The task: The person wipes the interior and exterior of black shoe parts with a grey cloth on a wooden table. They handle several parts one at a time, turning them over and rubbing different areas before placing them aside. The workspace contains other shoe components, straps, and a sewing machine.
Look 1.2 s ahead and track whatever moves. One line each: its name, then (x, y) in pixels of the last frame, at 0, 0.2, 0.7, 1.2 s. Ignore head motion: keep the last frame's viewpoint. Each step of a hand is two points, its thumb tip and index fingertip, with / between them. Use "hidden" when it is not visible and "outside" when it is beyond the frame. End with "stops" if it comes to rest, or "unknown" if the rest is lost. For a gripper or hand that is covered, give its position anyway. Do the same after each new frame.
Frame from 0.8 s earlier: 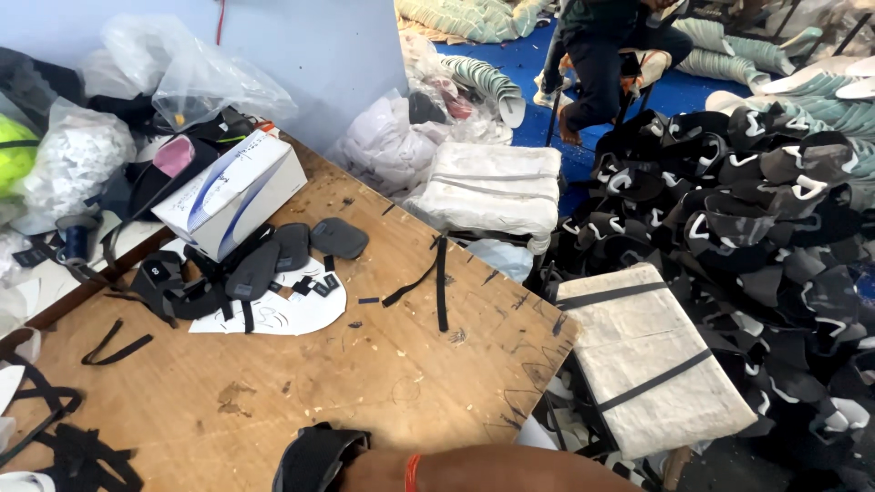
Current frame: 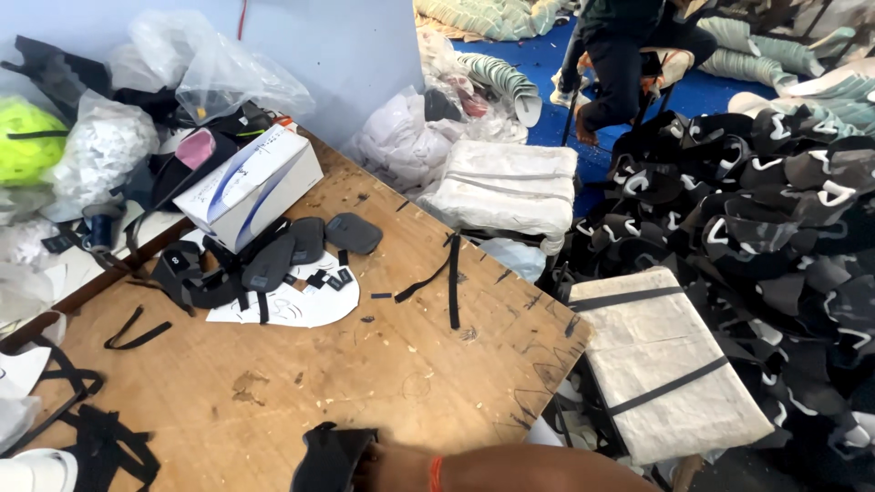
black shoe upper: (332, 462) (323, 473) outside outside
right hand: outside/(348, 481) outside outside outside

